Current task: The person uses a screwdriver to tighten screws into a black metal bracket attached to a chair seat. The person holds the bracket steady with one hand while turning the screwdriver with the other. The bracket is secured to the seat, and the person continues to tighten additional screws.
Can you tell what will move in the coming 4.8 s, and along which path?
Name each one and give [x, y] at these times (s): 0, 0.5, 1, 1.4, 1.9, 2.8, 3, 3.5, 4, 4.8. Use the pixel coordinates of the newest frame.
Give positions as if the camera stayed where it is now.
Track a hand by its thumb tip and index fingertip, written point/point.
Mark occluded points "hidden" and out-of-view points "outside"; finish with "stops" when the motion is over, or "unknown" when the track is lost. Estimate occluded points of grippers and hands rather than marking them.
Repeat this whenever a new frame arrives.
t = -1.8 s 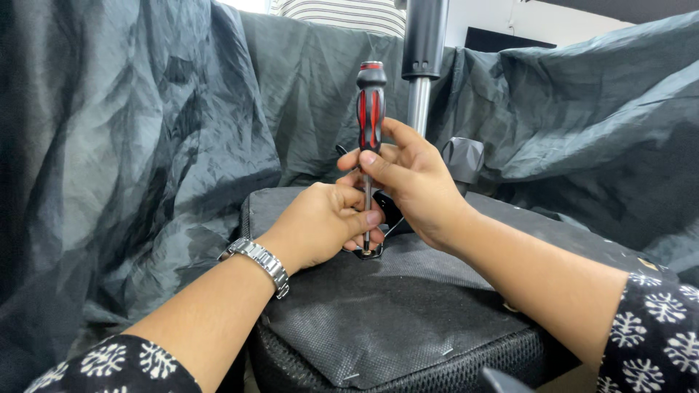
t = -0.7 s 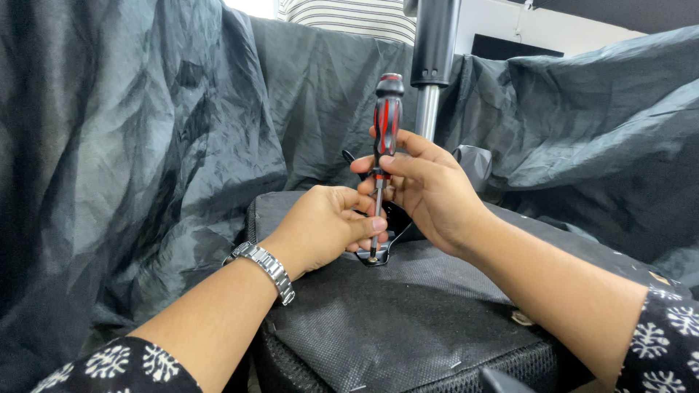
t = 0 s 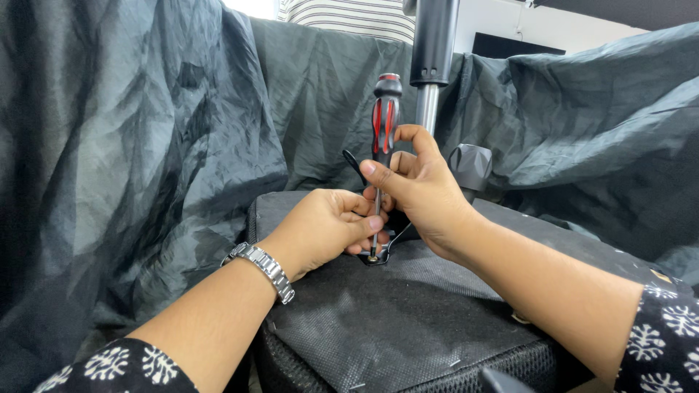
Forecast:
left hand: [381, 220]/[383, 222] [391, 231]/[378, 231] [380, 224]/[379, 225] [390, 228]/[381, 226] [388, 227]/[382, 230] [389, 233]/[375, 232] [385, 232]/[373, 231] [383, 230]/[376, 235] [388, 234]/[374, 235] [386, 235]/[373, 243]
right hand: [369, 165]/[385, 143] [364, 166]/[385, 145] [384, 156]/[373, 139] [373, 164]/[377, 139] [395, 153]/[381, 135] [366, 164]/[393, 151] [387, 153]/[381, 142] [367, 164]/[393, 145] [363, 166]/[385, 150] [371, 163]/[390, 150]

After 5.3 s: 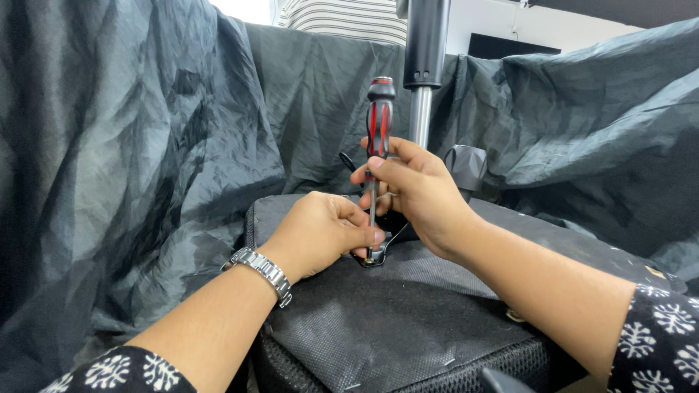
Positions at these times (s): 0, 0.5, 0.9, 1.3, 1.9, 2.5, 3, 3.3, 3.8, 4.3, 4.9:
red and black screwdriver: [376, 166] [375, 166] [442, 154] [449, 178] [445, 185] [447, 185] [444, 186] [454, 185] [457, 184] [449, 182] [441, 190]
black office chair seat with bracket and gas cylinder: [424, 270] [424, 270] [424, 270] [426, 269] [422, 270] [429, 267] [423, 274] [426, 276] [429, 270] [426, 267] [416, 282]
left hand: [382, 233]/[372, 236] [382, 235]/[373, 239] [369, 230]/[364, 225] [374, 241]/[357, 230] [368, 240]/[338, 233] [344, 198]/[335, 208] [323, 212]/[315, 213] [327, 214]/[306, 208] [339, 194]/[304, 197] [318, 209]/[320, 209] [306, 223]/[290, 211]
right hand: [375, 160]/[362, 147] [359, 170]/[380, 154] [423, 148]/[428, 139] [408, 161]/[432, 166] [400, 181]/[435, 169] [401, 180]/[437, 177] [399, 184]/[431, 178] [403, 183]/[432, 176] [406, 176]/[431, 186] [409, 174]/[449, 171] [398, 183]/[428, 175]

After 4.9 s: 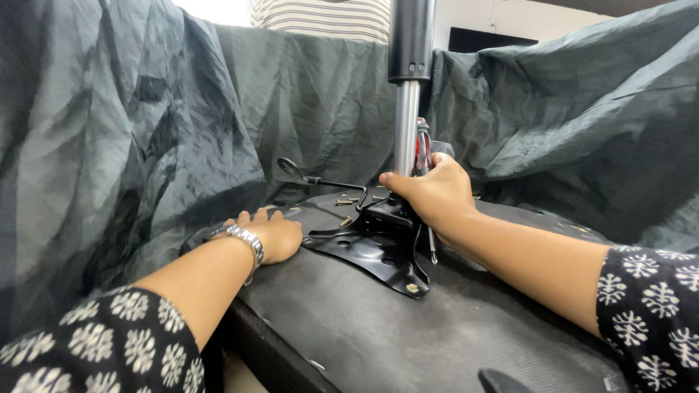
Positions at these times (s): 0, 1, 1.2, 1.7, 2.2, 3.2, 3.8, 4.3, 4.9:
red and black screwdriver: [426, 186] [427, 179] [426, 179] [431, 183] [434, 188] [433, 191] [434, 186] [445, 169] [426, 161]
brass screw: [344, 203] [344, 203] [344, 203] [344, 203] [344, 203] [344, 203] [324, 223] [322, 220] [326, 204]
left hand: [297, 225]/[280, 215] [309, 217]/[307, 217] [312, 216]/[296, 207] [304, 218]/[277, 206] [316, 218]/[296, 214] [332, 214]/[319, 193] [331, 213]/[324, 209] [331, 205]/[326, 203] [341, 203]/[342, 193]
right hand: [384, 180]/[413, 171] [386, 173]/[419, 169] [386, 174]/[416, 168] [383, 172]/[407, 165] [383, 173]/[396, 169] [383, 172]/[413, 164] [378, 175]/[416, 164] [414, 142]/[434, 149] [397, 137]/[406, 143]

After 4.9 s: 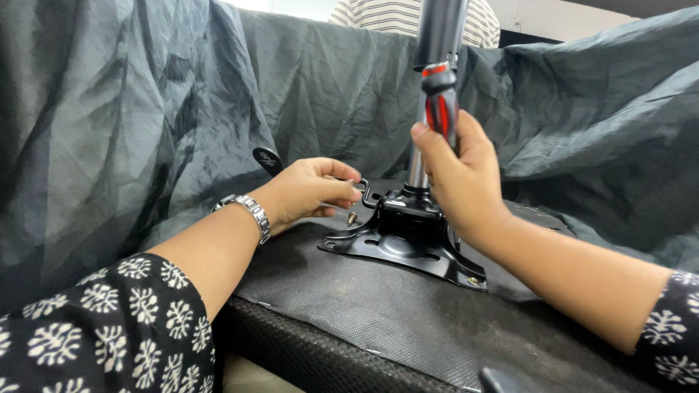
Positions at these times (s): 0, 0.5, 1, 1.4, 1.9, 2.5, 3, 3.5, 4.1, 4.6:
red and black screwdriver: [447, 155] [426, 158] [426, 160] [422, 163] [390, 159] [365, 146] [360, 183] [361, 191] [368, 188] [383, 151]
brass screw: [356, 182] [349, 215] [340, 229] [341, 230] [337, 230] [337, 224] [344, 230] [348, 232] stops
left hand: [356, 195]/[357, 185] [340, 226]/[351, 222] [338, 237]/[342, 230] [340, 237]/[336, 228] [338, 233]/[335, 222] [339, 234]/[333, 221] [340, 237]/[333, 229] [338, 240]/[334, 230] [344, 244]/[338, 234] [340, 242]/[340, 233]
right hand: [419, 129]/[427, 136] [425, 118]/[424, 152] [425, 118]/[421, 155] [420, 119]/[417, 153] [381, 117]/[385, 159] [346, 112]/[354, 133] [344, 145]/[348, 176] [343, 152]/[346, 185] [353, 147]/[353, 180] [383, 107]/[382, 140]

